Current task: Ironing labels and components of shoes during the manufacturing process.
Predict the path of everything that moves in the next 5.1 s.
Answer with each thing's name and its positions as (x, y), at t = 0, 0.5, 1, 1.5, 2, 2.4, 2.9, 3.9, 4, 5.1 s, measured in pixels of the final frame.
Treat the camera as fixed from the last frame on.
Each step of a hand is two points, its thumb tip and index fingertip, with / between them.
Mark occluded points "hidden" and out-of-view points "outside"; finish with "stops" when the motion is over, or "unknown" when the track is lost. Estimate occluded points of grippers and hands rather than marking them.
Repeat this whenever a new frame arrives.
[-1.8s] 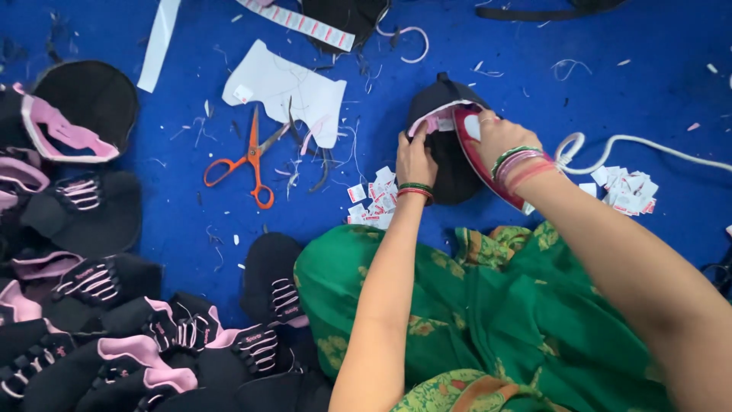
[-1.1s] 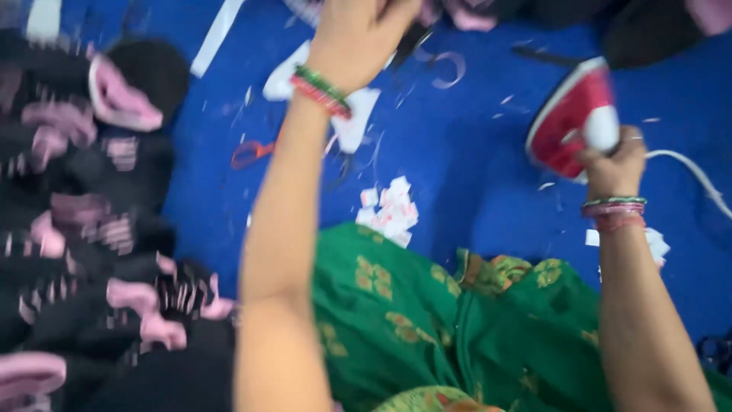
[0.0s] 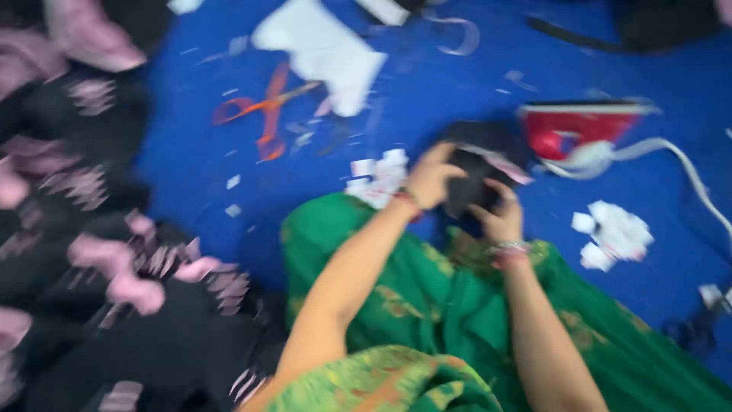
red and white electric iron: (578, 132) (578, 132) (578, 132) (578, 132) (578, 132) (578, 132) (578, 132) (578, 132) (578, 132) (578, 155)
black shoe upper with pink lining: (483, 166) (494, 165) (488, 132) (484, 142) (493, 140) stops
small white label: hidden hidden hidden (453, 164) (491, 127) (501, 124) (495, 124) hidden hidden hidden
left hand: (452, 183)/(464, 174) (432, 135)/(443, 120) (420, 154)/(409, 148) (445, 150)/(449, 151) (483, 120)/(490, 114) (498, 117)/(510, 112) (495, 116)/(502, 113) (481, 141)/(491, 118) (480, 141)/(491, 117) (477, 143)/(487, 123)
right hand: (470, 210)/(488, 182) (501, 196)/(524, 171) (472, 175)/(488, 137) (473, 180)/(490, 140) (474, 180)/(492, 136) (476, 180)/(496, 134) (481, 175)/(506, 131) (486, 170)/(501, 120) (485, 170)/(500, 119) (585, 136)/(626, 118)

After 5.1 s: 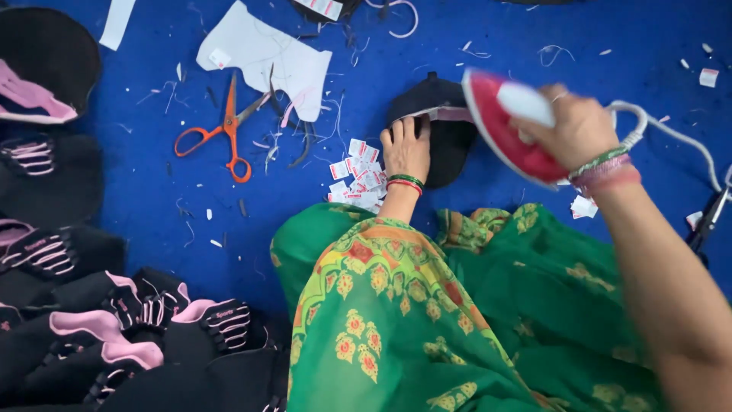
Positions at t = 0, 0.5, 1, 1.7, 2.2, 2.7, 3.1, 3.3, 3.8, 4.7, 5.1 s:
red and white electric iron: (517, 126) (475, 137) (476, 151) (478, 150) (475, 148) (467, 147) (493, 159) (467, 148) (464, 147) (472, 137) (468, 141)
left hand: (419, 138)/(423, 116) (419, 139)/(421, 118) (416, 135)/(422, 119) (421, 130)/(427, 106) (421, 136)/(412, 108) (425, 143)/(417, 104) (426, 143)/(416, 109) (424, 144)/(416, 107) (424, 145)/(417, 105) (417, 139)/(418, 108) (415, 139)/(412, 103)
right hand: (517, 111)/(551, 83) (453, 125)/(461, 102) (463, 135)/(480, 110) (464, 139)/(481, 109) (463, 137)/(476, 110) (454, 142)/(463, 110) (480, 149)/(478, 129) (457, 143)/(472, 120) (451, 147)/(466, 122) (456, 117)/(472, 92) (455, 127)/(466, 97)

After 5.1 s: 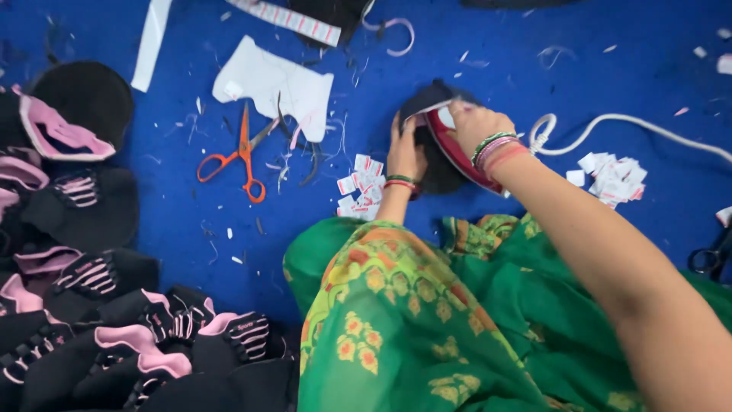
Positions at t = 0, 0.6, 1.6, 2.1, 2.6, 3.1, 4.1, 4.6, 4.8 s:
red and white electric iron: (463, 143) (539, 89) (526, 92) stops
black shoe upper with pink lining: (234, 341) hidden (197, 299) (428, 161) (445, 142) (431, 135) (437, 126) stops
left hand: (416, 145)/(411, 111) outside (223, 298)/(222, 278) (379, 145)/(381, 143) (410, 158)/(429, 127) (334, 151)/(339, 142) (419, 111)/(423, 109) (417, 117)/(419, 110) (412, 131)/(415, 114)
right hand: (451, 131)/(461, 102) (540, 118)/(558, 93) (498, 151)/(497, 141) (448, 186)/(453, 158) (461, 171)/(492, 139) (431, 183)/(422, 133) (432, 181)/(430, 127) (431, 181)/(427, 120) (431, 178)/(425, 120)

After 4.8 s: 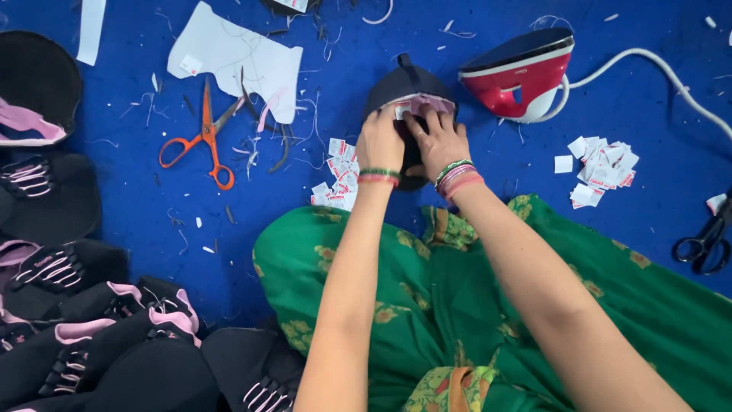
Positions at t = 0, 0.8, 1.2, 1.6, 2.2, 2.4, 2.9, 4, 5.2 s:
red and white electric iron: (519, 77) (519, 77) (501, 87) (441, 134) (448, 134) (435, 133) (448, 133) (447, 127) (436, 128)
black shoe upper with pink lining: (412, 120) (408, 113) (411, 112) (406, 115) (405, 108) (403, 110) (411, 106) stops
left hand: (391, 124)/(394, 105) (390, 129)/(395, 104) (392, 129)/(396, 106) (391, 131)/(392, 112) (387, 133)/(387, 113) (383, 127)/(379, 117) (395, 128)/(399, 100) (391, 126)/(403, 97) (400, 137)/(383, 96)
right hand: (413, 174)/(405, 111) (474, 147)/(505, 132) (508, 85)/(539, 71) (412, 135)/(432, 102) (429, 123)/(452, 84) (411, 119)/(433, 87) (428, 119)/(458, 88) (426, 118)/(450, 79) (414, 117)/(434, 88)

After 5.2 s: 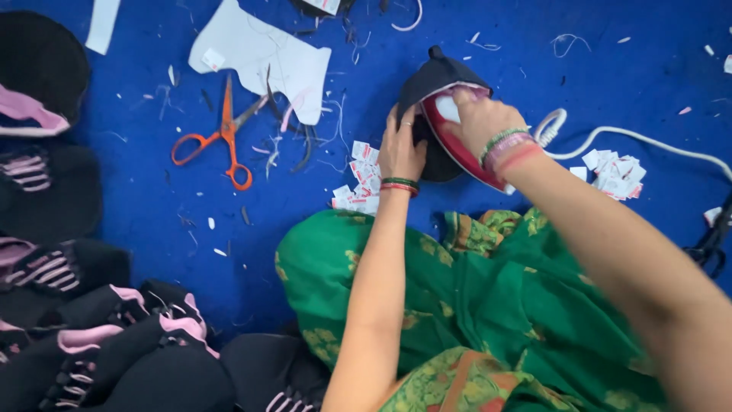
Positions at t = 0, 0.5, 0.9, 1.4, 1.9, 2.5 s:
red and white electric iron: (463, 135) (484, 149) (462, 134) (483, 128) (470, 131) (464, 133)
right hand: (445, 123)/(464, 97) (466, 148)/(482, 126) (445, 121)/(464, 98) (461, 114)/(488, 92) (453, 108)/(473, 86) (447, 122)/(467, 102)

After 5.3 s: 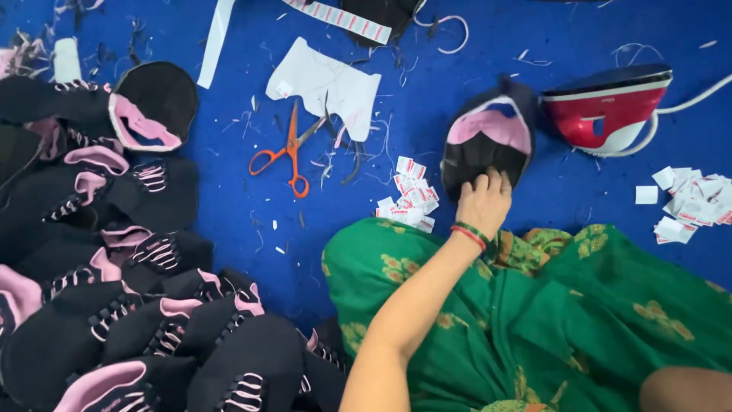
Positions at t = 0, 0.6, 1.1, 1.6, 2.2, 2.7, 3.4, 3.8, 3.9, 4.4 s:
black shoe upper with pink lining: (487, 143) (510, 138) (504, 136) (483, 152) (487, 144) (496, 137) (507, 129) (507, 129) (507, 129) (485, 134)
small white label: hidden hidden hidden hidden hidden hidden (519, 179) (516, 172) (513, 175) (474, 112)
left hand: (498, 191)/(500, 171) (487, 174)/(481, 146) (483, 184)/(465, 132) (449, 194)/(442, 152) (493, 179)/(492, 139) (499, 182)/(510, 157) (514, 185)/(518, 165) (509, 174)/(511, 158) (508, 174)/(510, 161) (466, 112)/(466, 107)

